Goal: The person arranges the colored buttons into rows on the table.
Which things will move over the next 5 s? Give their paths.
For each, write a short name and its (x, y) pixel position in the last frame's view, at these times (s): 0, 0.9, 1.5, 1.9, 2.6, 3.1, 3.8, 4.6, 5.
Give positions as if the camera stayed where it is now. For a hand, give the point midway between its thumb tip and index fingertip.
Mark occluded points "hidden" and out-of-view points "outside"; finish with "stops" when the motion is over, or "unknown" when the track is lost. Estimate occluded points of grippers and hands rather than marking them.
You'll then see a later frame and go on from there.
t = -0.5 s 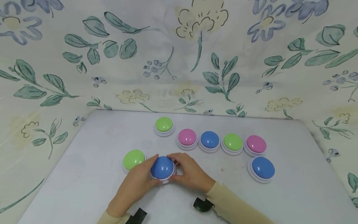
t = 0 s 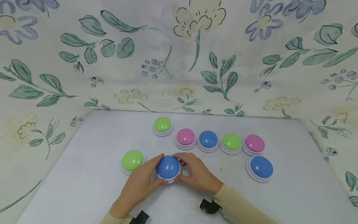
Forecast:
blue button: (168, 168) (180, 170) (189, 168) (196, 166) (205, 163) (210, 161) (220, 161) (229, 163) (232, 163)
left hand: (157, 167) (169, 170) (177, 167) (184, 165) (192, 161) unknown
right hand: (165, 166) (177, 168) (185, 167) (191, 165) (199, 162) (204, 161) (214, 161) (222, 162) (225, 163)

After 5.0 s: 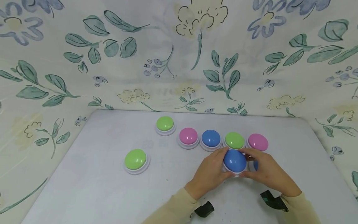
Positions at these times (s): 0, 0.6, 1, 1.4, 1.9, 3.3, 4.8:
right hand: (228, 162) (230, 162) (233, 163) (233, 163) (233, 163) (231, 158) (199, 153)

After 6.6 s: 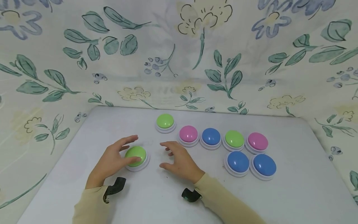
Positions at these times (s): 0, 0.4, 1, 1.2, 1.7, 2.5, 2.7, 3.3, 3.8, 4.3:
green button: (136, 157) (136, 157) (136, 157) (136, 157) (137, 158) (140, 157) (142, 156) (147, 155) (152, 155) (160, 154)
left hand: (131, 147) (128, 152) (128, 156) (128, 155) (128, 155) (131, 154) (132, 154) (138, 153) (143, 153) (150, 153)
right hand: (152, 154) (144, 155) (140, 157) (138, 158) (139, 158) (140, 155) (141, 154) (144, 153) (150, 153) (157, 152)

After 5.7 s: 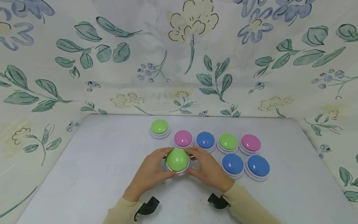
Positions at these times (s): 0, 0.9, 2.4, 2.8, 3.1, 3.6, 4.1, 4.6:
green button: (178, 161) (190, 158) (205, 158) (207, 161) (208, 162) (208, 162) (207, 162) (205, 163)
left hand: (167, 161) (179, 158) (196, 159) (197, 161) (197, 162) (197, 162) (196, 159) (190, 152)
right hand: (174, 160) (186, 158) (200, 158) (201, 161) (202, 161) (202, 160) (201, 160) (199, 157)

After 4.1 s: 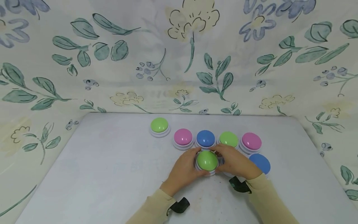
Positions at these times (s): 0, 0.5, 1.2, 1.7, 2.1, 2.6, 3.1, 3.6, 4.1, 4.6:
left hand: (196, 158) (190, 151) (175, 139) (160, 130) (152, 125) (146, 121) (145, 122) (148, 125) stops
right hand: (201, 159) (200, 157) (184, 147) (172, 134) (164, 126) (159, 120) (156, 120) (155, 125) stops

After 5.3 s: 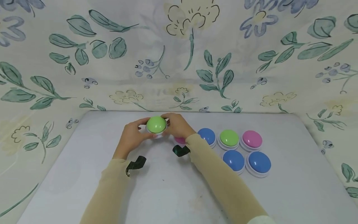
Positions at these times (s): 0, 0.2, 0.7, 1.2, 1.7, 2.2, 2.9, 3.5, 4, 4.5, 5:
green button: (157, 126) (156, 126) (158, 129) (160, 134) (164, 138) (169, 144) (174, 152) (178, 155) (180, 157) stops
left hand: (145, 127) (145, 128) (146, 130) (149, 135) (152, 140) (157, 145) (161, 152) (165, 155) (167, 157) stops
right hand: (153, 125) (154, 126) (155, 129) (158, 133) (162, 138) (166, 143) (171, 150) (173, 153) (176, 154) (177, 156) (179, 156)

